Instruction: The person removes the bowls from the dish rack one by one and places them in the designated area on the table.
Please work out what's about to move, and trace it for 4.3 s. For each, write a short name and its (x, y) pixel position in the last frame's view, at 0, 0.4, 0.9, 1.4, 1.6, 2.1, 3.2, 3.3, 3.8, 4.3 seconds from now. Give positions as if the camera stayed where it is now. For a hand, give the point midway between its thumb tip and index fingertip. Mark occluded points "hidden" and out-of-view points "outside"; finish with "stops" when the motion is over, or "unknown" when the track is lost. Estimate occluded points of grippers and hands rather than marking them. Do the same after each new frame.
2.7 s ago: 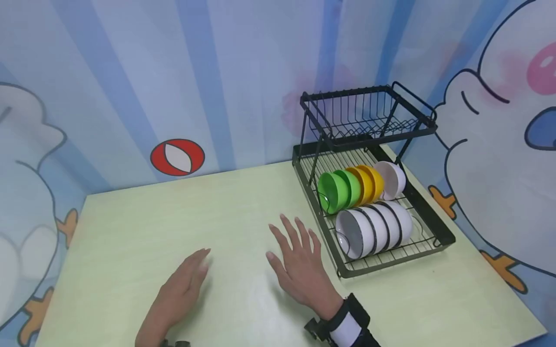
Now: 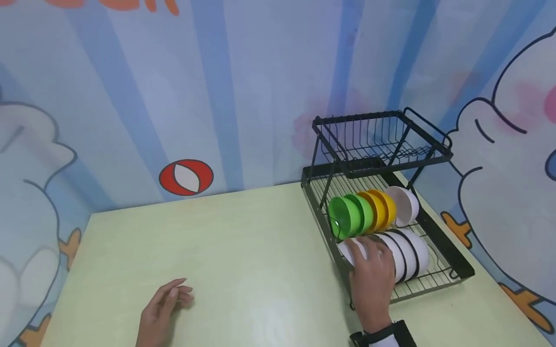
white bowl with dark rim: (354, 252) (352, 251) (342, 243) (327, 240) (319, 239) (304, 237) (276, 236) (276, 237) (275, 240) (268, 245)
right hand: (347, 247) (351, 247) (346, 237) (334, 232) (328, 230) (316, 221) (290, 207) (290, 206) (286, 208) (276, 212)

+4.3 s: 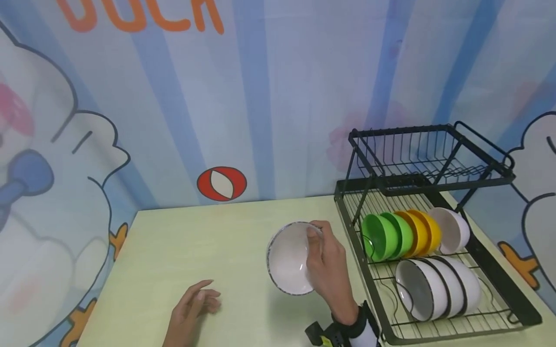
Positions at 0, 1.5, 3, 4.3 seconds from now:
white bowl with dark rim: (295, 257) (240, 268) (210, 296) (208, 291)
left hand: (213, 277) (209, 273) (195, 278) (197, 277)
right hand: (305, 223) (261, 244) (235, 272) (229, 273)

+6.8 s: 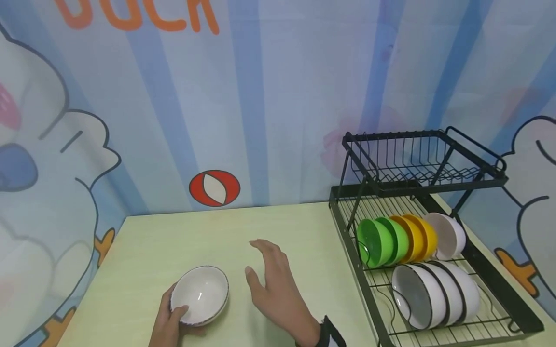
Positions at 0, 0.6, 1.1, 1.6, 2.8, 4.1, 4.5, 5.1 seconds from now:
left hand: (190, 285) (189, 286) (190, 285) (189, 283) (170, 279) (182, 271) (201, 265) (225, 258)
right hand: (252, 249) (271, 236) (291, 226) (321, 217) (378, 225) (387, 241) (384, 257) (395, 263)

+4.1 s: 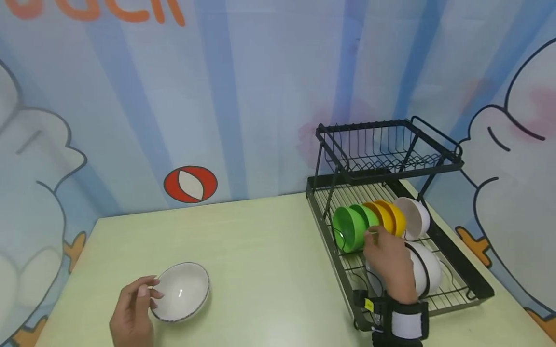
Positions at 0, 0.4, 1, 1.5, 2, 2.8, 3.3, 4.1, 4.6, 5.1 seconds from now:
white bowl with dark rim: (382, 276) (382, 276) (383, 273) (379, 271) (377, 272) (371, 262) (359, 249) (333, 252) (311, 255) (294, 262)
left hand: (158, 273) (177, 265) (203, 256) (201, 257) (196, 257) (197, 257) (195, 250) (211, 248) (229, 246) (238, 246)
right hand: (361, 228) (358, 243) (368, 248) (365, 254) (365, 261) (361, 257) (361, 239) (345, 230) (323, 228) (307, 230)

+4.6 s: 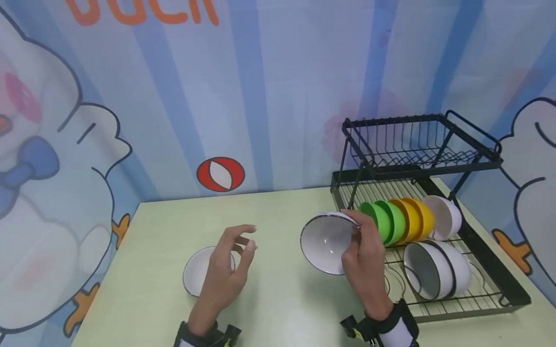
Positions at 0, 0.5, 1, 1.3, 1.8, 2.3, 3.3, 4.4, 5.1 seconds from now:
white bowl with dark rim: (330, 243) (313, 248) (301, 254) (294, 258) (288, 260) (283, 265) (267, 273) (231, 262) (217, 259)
left hand: (255, 232) (263, 232) (270, 233) (270, 233) (271, 233) (271, 233) (258, 238) (222, 235) (208, 235)
right hand: (345, 221) (328, 222) (317, 226) (310, 229) (303, 232) (297, 235) (279, 245) (275, 249) (274, 253)

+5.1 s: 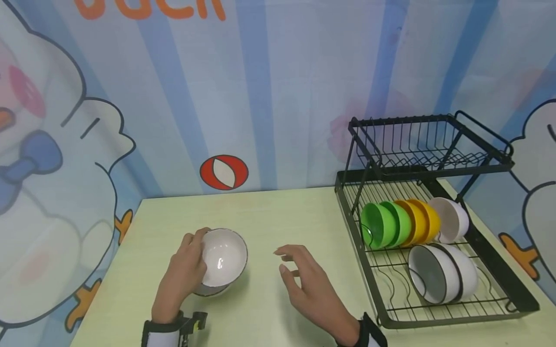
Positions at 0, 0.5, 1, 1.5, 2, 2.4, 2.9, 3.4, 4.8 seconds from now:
white bowl with dark rim: (220, 257) (216, 258) (213, 264) (211, 266) stops
left hand: (211, 233) (206, 236) (200, 242) (199, 243) (193, 242) (186, 240) (186, 238) (173, 233) (170, 250)
right hand: (277, 253) (277, 255) (277, 255) (276, 257) (278, 253) (285, 248) (319, 227) (370, 211) (449, 221)

